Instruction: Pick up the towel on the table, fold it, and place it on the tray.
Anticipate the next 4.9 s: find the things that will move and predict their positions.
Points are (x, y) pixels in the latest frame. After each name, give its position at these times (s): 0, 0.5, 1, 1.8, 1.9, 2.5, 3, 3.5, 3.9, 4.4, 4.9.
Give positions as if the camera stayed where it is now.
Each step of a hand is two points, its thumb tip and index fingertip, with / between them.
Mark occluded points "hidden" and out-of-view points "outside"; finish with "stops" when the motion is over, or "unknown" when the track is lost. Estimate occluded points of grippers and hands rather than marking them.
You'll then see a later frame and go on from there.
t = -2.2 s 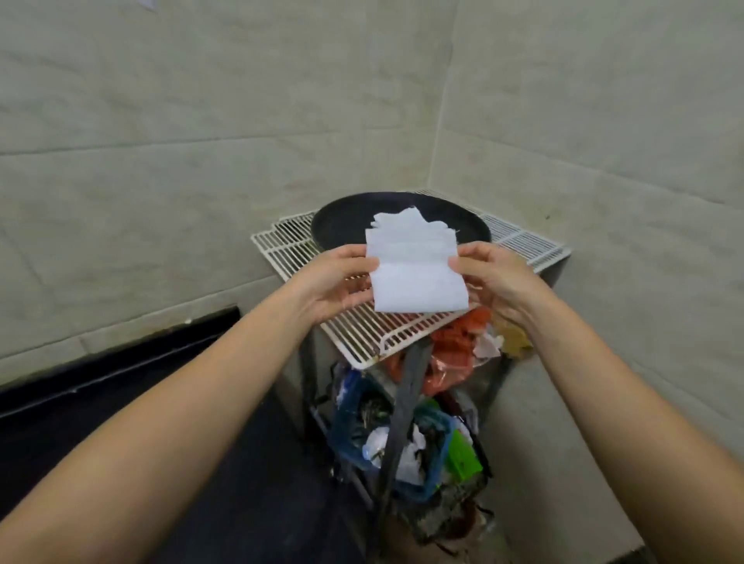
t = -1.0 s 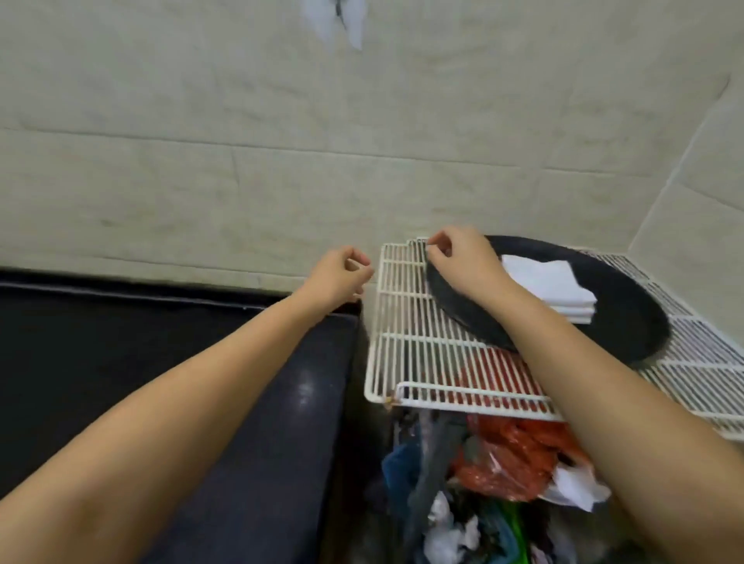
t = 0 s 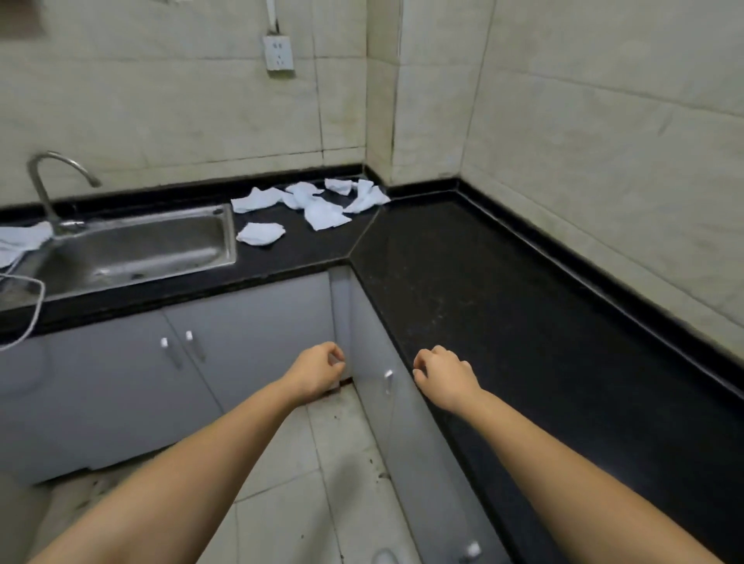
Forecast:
white towel: (260, 234) (260, 234) (261, 227) (284, 194) (295, 185) (383, 191) (389, 240) (389, 243) (389, 247) (397, 170) (386, 239)
left hand: (341, 363)/(343, 361) (281, 277)/(284, 277) (252, 225)/(260, 226) (282, 176)/(281, 182) (293, 165)/(292, 170) (358, 193)/(356, 194) (367, 229)/(364, 230) (368, 237)/(363, 229) (363, 245)/(358, 237) (388, 159)/(388, 162) (366, 251)/(368, 254)
right hand: (415, 366)/(415, 362) (327, 275)/(329, 279) (276, 227)/(280, 228) (297, 187)/(299, 186) (314, 175)/(317, 178) (413, 194)/(412, 194) (422, 245)/(420, 245) (405, 232)/(407, 227) (371, 232)/(373, 233) (415, 161)/(412, 157) (392, 261)/(389, 256)

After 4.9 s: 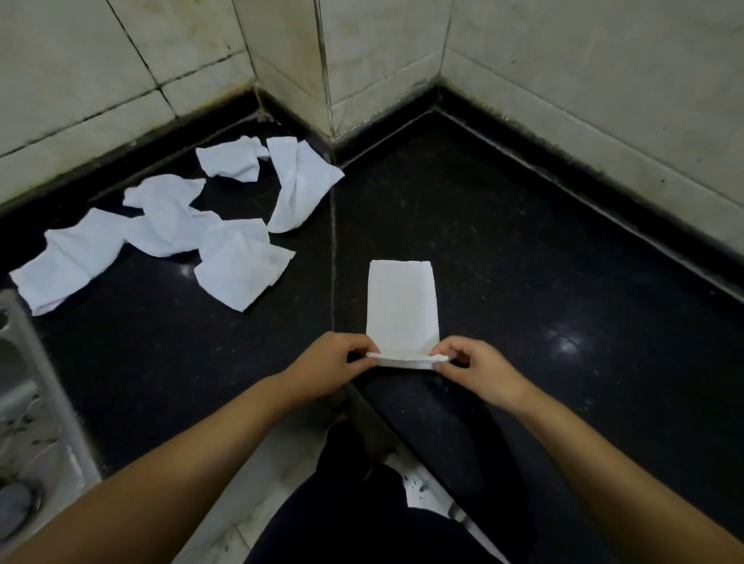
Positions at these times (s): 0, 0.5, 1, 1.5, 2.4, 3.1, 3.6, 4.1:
white towel: (402, 314) (404, 291) (404, 291) (421, 284) outside hidden hidden hidden
left hand: (375, 359)/(378, 357) (378, 264)/(372, 268) (377, 267)/(361, 271) (394, 271)/(390, 265) outside unknown
right hand: (434, 367)/(430, 365) (431, 265)/(427, 263) (430, 274)/(444, 279) (445, 278)/(446, 276) outside unknown

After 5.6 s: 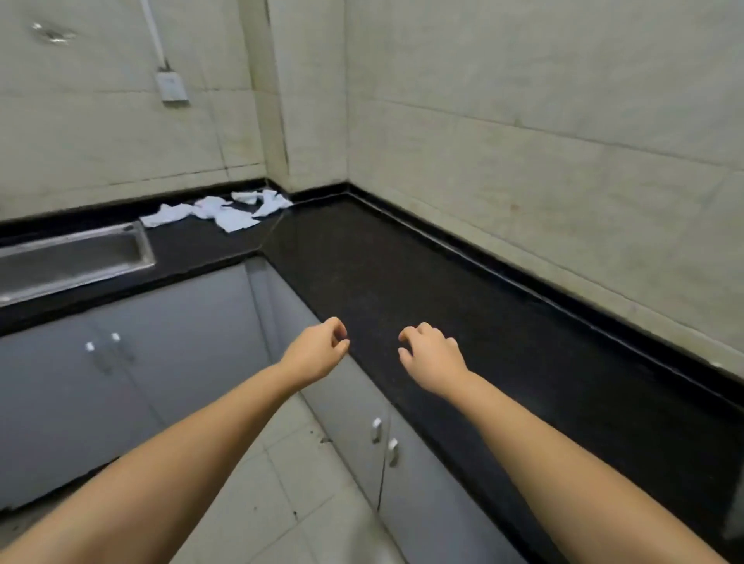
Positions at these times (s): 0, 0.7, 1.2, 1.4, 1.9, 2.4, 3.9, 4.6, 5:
white towel: (235, 219) (235, 219) (235, 219) (235, 219) (229, 215) (223, 204) (226, 233) (224, 234) (228, 239)
left hand: (347, 339)/(343, 337) (241, 276)/(239, 278) (219, 240)/(219, 242) (221, 235)/(222, 237) (234, 232)/(231, 229) (214, 216)/(215, 218) (198, 244)/(199, 252) (202, 241)/(191, 243) (203, 247)/(197, 247)
right hand: (400, 344)/(402, 334) (280, 273)/(280, 274) (249, 237)/(251, 242) (247, 233)/(249, 238) (242, 223)/(247, 226) (238, 205)/(238, 204) (257, 232)/(256, 235) (228, 226)/(227, 222) (208, 242)/(209, 242)

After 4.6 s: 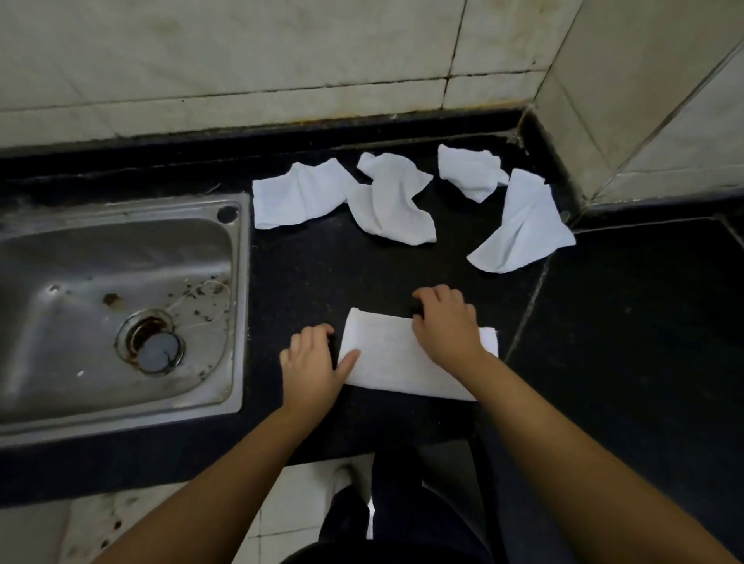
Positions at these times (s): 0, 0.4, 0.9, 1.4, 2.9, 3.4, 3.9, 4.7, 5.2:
white towel: (407, 355) (411, 360) (419, 267) (403, 352) (440, 375) outside hidden hidden hidden
left hand: (354, 344)/(330, 327) (352, 357)/(340, 343) (381, 218)/(378, 220) (374, 379)/(387, 373) (407, 354)/(414, 351) outside unknown
right hand: (420, 308)/(419, 282) (365, 331)/(366, 312) (439, 211)/(441, 219) (434, 405)/(433, 399) (464, 382)/(456, 368) outside unknown

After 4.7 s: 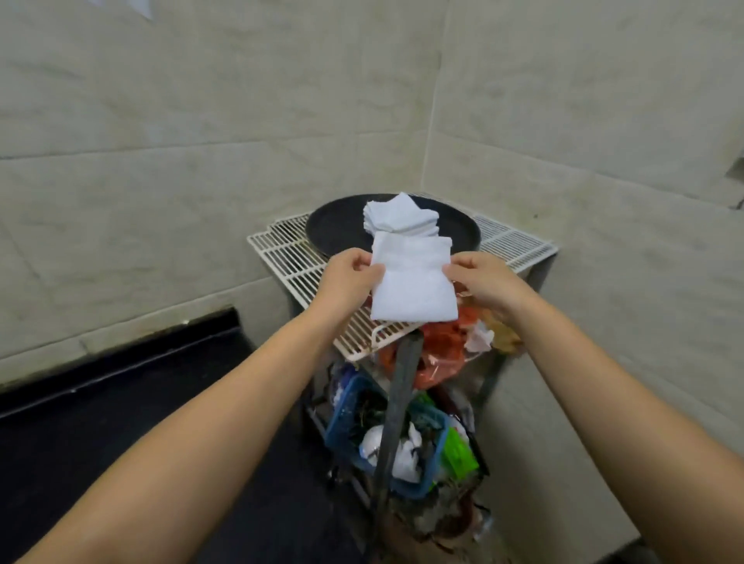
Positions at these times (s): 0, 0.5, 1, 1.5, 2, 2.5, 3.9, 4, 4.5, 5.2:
white towel: (413, 277) (400, 195) (396, 209) hidden hidden hidden hidden hidden hidden hidden
left hand: (378, 269)/(379, 273) (375, 199)/(376, 200) (356, 200)/(352, 208) outside unknown
right hand: (442, 268)/(436, 278) (416, 182)/(413, 190) (399, 179)/(396, 172) (20, 452)/(18, 450) unknown

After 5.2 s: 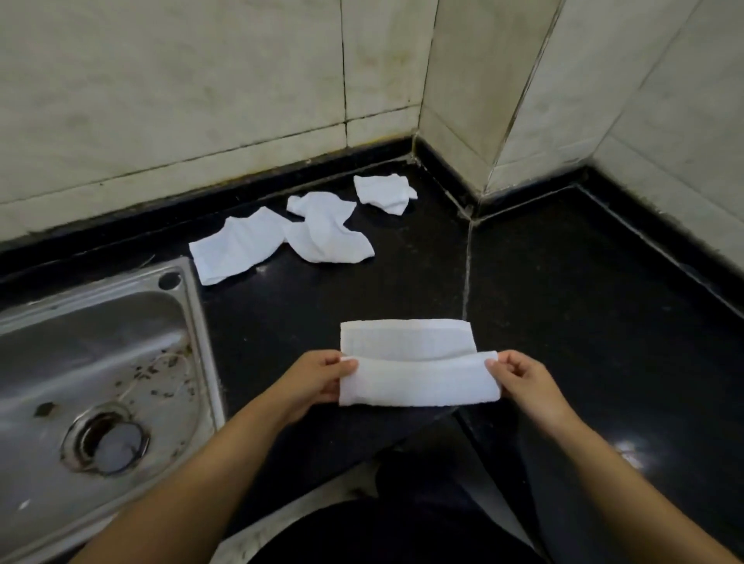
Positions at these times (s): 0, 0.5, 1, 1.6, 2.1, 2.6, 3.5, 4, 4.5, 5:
white towel: (415, 364) (409, 353) (406, 360) (434, 231) (424, 341) (421, 325) (458, 352) outside hidden hidden
left hand: (356, 363)/(363, 367) (351, 324)/(341, 319) (350, 366)/(323, 342) (407, 188)/(408, 198) (394, 378)/(398, 379) (398, 295)/(393, 299) (437, 333)/(428, 314) outside unknown
right hand: (486, 361)/(484, 374) (466, 320)/(468, 307) (342, 335)/(342, 321) (470, 171)/(463, 169) (449, 377)/(443, 369) (443, 294)/(442, 296) (485, 344)/(483, 340) outside unknown

